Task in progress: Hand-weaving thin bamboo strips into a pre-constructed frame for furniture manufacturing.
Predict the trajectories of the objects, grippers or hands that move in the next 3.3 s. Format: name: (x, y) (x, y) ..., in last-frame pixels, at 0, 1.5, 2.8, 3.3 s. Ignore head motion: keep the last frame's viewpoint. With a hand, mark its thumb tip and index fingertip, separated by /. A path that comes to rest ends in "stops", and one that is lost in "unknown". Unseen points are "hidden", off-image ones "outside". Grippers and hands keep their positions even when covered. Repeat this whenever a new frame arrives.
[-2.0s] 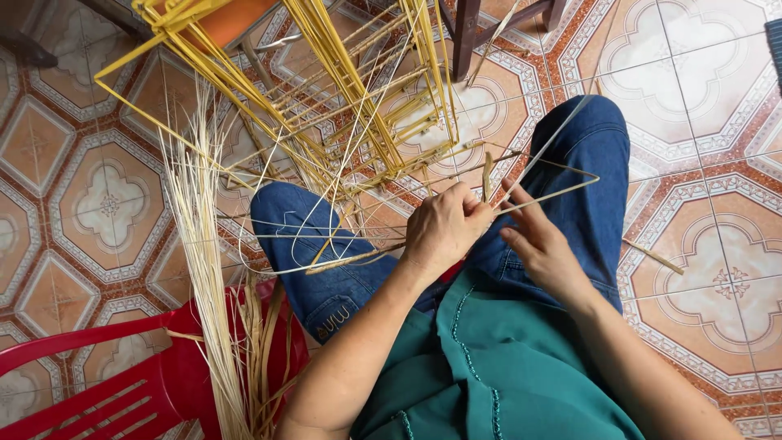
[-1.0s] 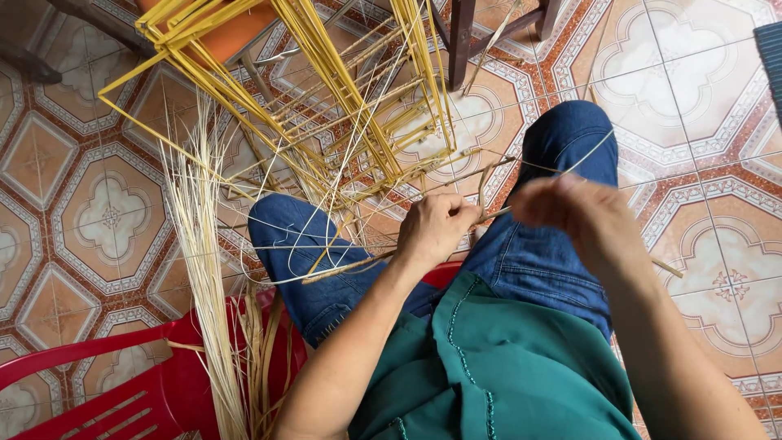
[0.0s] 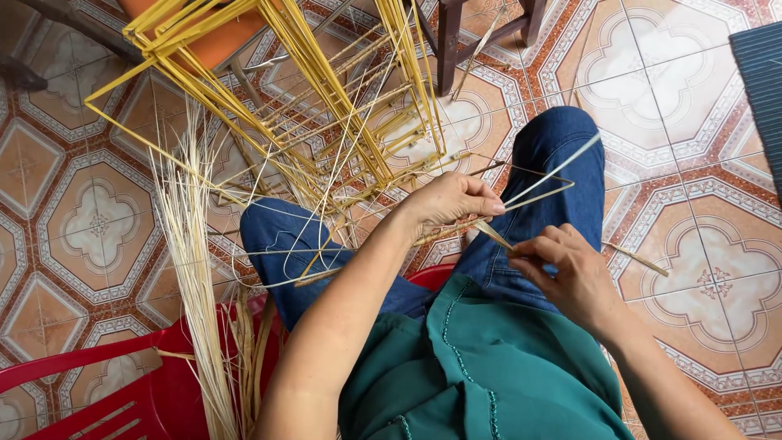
short flat tan wrapping strip: (492, 233) (488, 225) (499, 196) (504, 197)
left hand: (500, 211)/(498, 213) (479, 197)/(477, 218) (489, 202)/(489, 203) (492, 209)/(491, 225)
right hand: (514, 266)/(517, 255) (502, 242)/(497, 242) (519, 226)/(517, 211) (507, 207)/(505, 178)

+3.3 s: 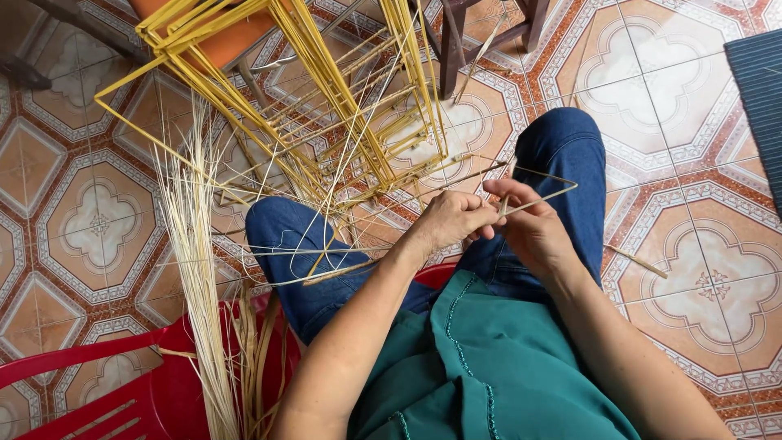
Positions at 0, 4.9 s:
rectangular wire frame with woven strips: (418, 224) (421, 186)
left hand: (493, 213)/(492, 230) outside
right hand: (508, 212)/(506, 183) (522, 163)/(530, 132)

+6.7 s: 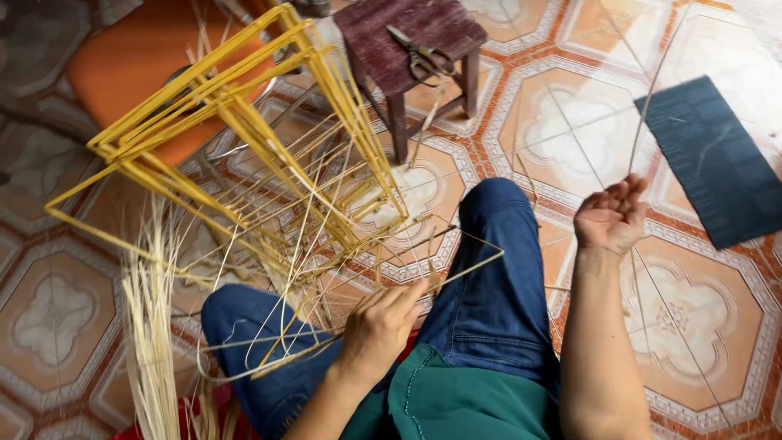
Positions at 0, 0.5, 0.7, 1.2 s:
rectangular wire frame with woven strips: (367, 293) (375, 287) (399, 275) (400, 254)
short flat tan wrapping strip: (434, 279) (436, 273) (462, 262) hidden
left hand: (417, 308)/(422, 278) (422, 297)/(426, 286) (448, 286)/(453, 275) (165, 398)/(160, 394)
right hand: (644, 196)/(646, 182) (565, 210)/(563, 208) (553, 218)/(542, 213) (485, 235)/(482, 234)

